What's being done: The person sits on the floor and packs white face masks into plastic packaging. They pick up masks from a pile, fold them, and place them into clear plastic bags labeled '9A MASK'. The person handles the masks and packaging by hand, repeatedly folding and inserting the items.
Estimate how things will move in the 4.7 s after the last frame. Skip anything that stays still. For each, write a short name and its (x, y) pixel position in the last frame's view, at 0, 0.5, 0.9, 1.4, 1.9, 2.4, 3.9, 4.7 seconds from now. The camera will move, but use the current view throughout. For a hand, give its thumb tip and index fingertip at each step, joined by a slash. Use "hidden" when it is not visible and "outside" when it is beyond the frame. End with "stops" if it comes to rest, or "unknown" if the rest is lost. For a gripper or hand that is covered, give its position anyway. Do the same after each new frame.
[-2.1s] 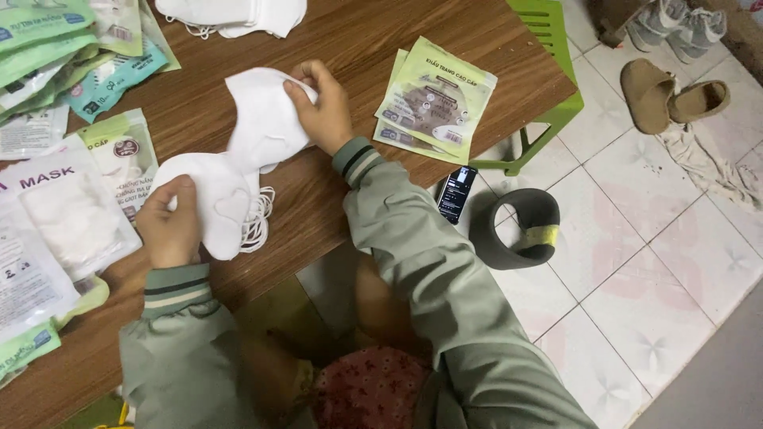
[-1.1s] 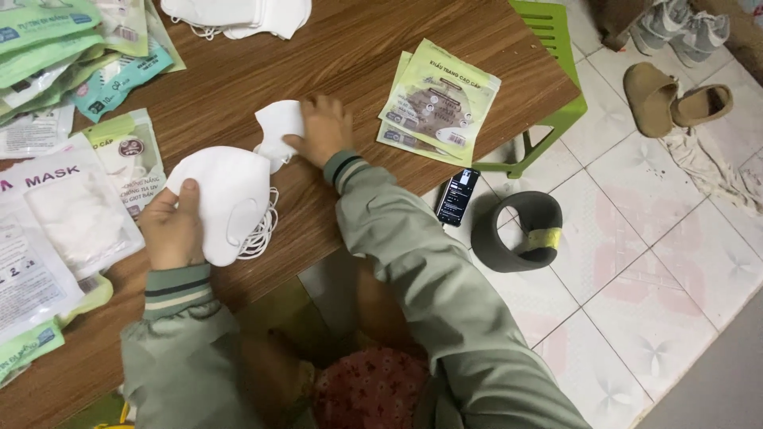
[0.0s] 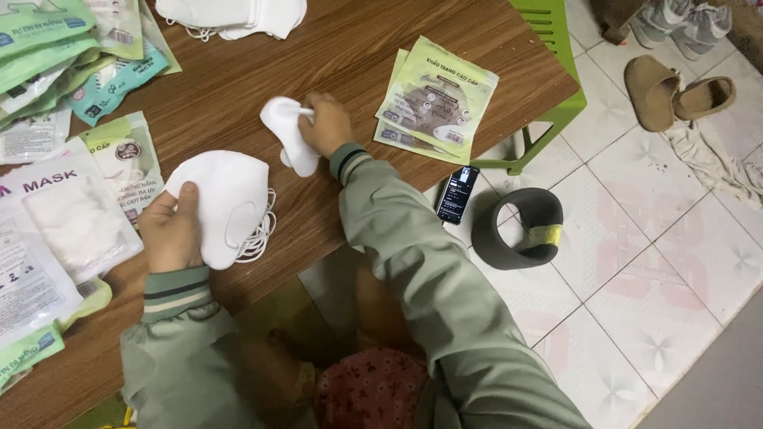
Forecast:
stack of white face masks: (224, 203) (218, 209) (228, 199) (225, 197) (122, 190) (170, 192) (226, 200) (223, 198)
white face mask: (290, 133) (237, 140) (228, 187) (216, 195) hidden hidden hidden hidden
small bunch of white face masks: hidden hidden hidden hidden (235, 205) (253, 171) (278, 143) (305, 135)
left hand: (187, 182)/(189, 178) (183, 182)/(186, 179) (189, 178)/(202, 184) (184, 180)/(198, 181) (66, 209)/(92, 199) (116, 192)/(139, 197) (192, 185)/(195, 204) (178, 180)/(193, 171)
right hand: (302, 115)/(303, 110) (249, 124)/(250, 97) (243, 169)/(246, 149) (222, 185)/(228, 153) (237, 195)/(225, 175) (250, 230)/(239, 208) (278, 103)/(279, 94) (229, 162)/(232, 147)

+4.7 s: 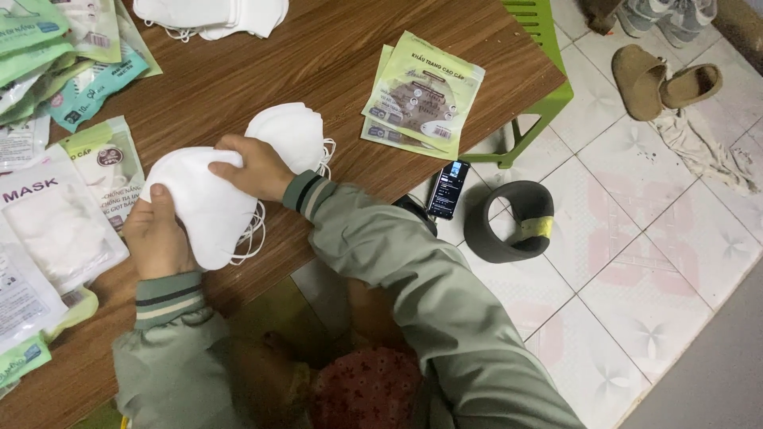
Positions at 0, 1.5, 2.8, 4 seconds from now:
small bunch of white face masks: (288, 136) (276, 153) (276, 158) (272, 166)
left hand: (157, 186)/(173, 176) (186, 195)/(186, 183) (170, 191)/(181, 186) (168, 193)/(181, 190)
right hand: (211, 165)/(214, 150) (276, 138)/(269, 82) (253, 140)/(260, 113) (264, 108)/(266, 105)

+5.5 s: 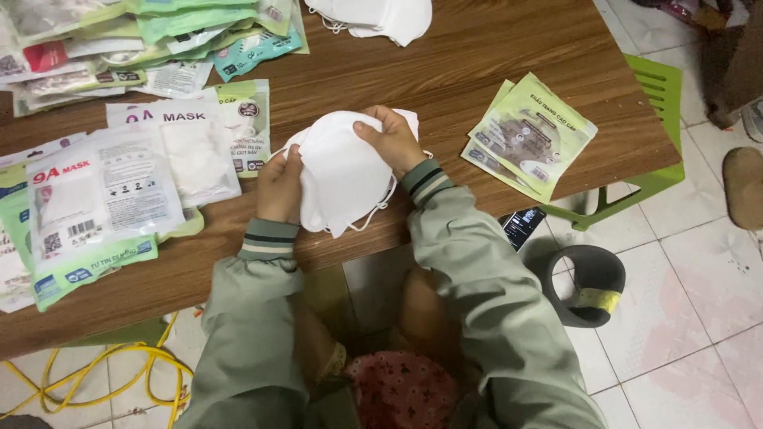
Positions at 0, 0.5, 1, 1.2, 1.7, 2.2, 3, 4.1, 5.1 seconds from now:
stack of white face masks: (324, 179) (318, 163) (307, 166) (296, 156) (284, 150) (282, 153) (325, 193) (315, 183) (309, 179)
small bunch of white face masks: (405, 129) (405, 129) (405, 129) (405, 129) (405, 129) (405, 129) (405, 129) (387, 148) (385, 137)
white face mask: (346, 169) (331, 177) (333, 214) (331, 230) (331, 232) (345, 202) (338, 196) hidden hidden
left hand: (293, 147)/(307, 152) (298, 143)/(309, 148) (271, 147)/(287, 150) (260, 147)/(277, 152) (243, 144)/(257, 136) (253, 142)/(261, 166) (306, 154)/(318, 168) (292, 170)/(304, 157) (287, 165)/(296, 152)
right hand: (355, 122)/(359, 122) (340, 129)/(349, 113) (315, 172)/(328, 151) (318, 161)/(333, 153) (325, 227)/(331, 193) (336, 180)/(327, 163) (328, 164)/(327, 151) (381, 148)/(403, 106) (386, 110)/(403, 87)

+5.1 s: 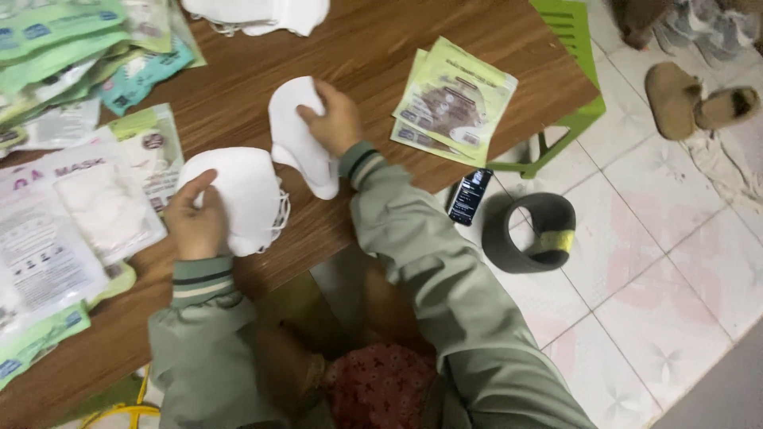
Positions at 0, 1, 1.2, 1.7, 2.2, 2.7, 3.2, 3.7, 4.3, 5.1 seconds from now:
stack of white face masks: (236, 198) (262, 205) (259, 209) (254, 211) (246, 201) (247, 194) (240, 186) (241, 190) (243, 194) (221, 183)
small bunch of white face masks: (303, 136) (309, 161) (302, 156) (304, 155) (321, 141) (321, 141) (301, 148) (300, 159) hidden hidden
left hand: (207, 189)/(213, 173) (230, 174)/(230, 177) (233, 179)/(230, 182) (224, 184)/(227, 186) (207, 180)/(202, 179) (200, 167)/(229, 171) (204, 173)/(210, 174) (210, 180)/(210, 160) (203, 173)/(213, 165) (184, 169)/(195, 178)
right hand: (300, 106)/(312, 77) (304, 145)/(328, 96) (296, 145)/(320, 93) (322, 108)/(324, 102) (283, 125)/(287, 117) (258, 141)/(262, 140) (289, 145)/(305, 104) (304, 126)/(307, 122) (273, 123)/(276, 111) (301, 129)/(323, 97)

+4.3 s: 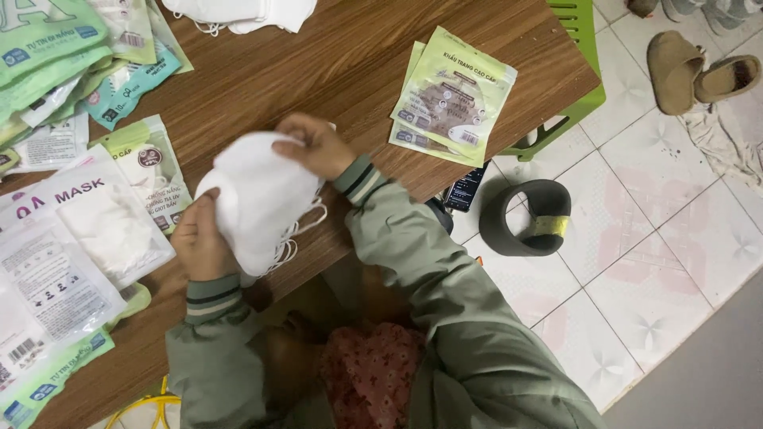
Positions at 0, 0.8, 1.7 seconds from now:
stack of white face masks: (248, 217) (226, 209) (234, 212)
white face mask: hidden (298, 158) (291, 133)
left hand: (207, 201)/(216, 192) (188, 200)/(200, 206) (195, 199)/(199, 191)
right hand: (273, 146)/(275, 133) (300, 143)/(319, 106) (298, 114)/(305, 100)

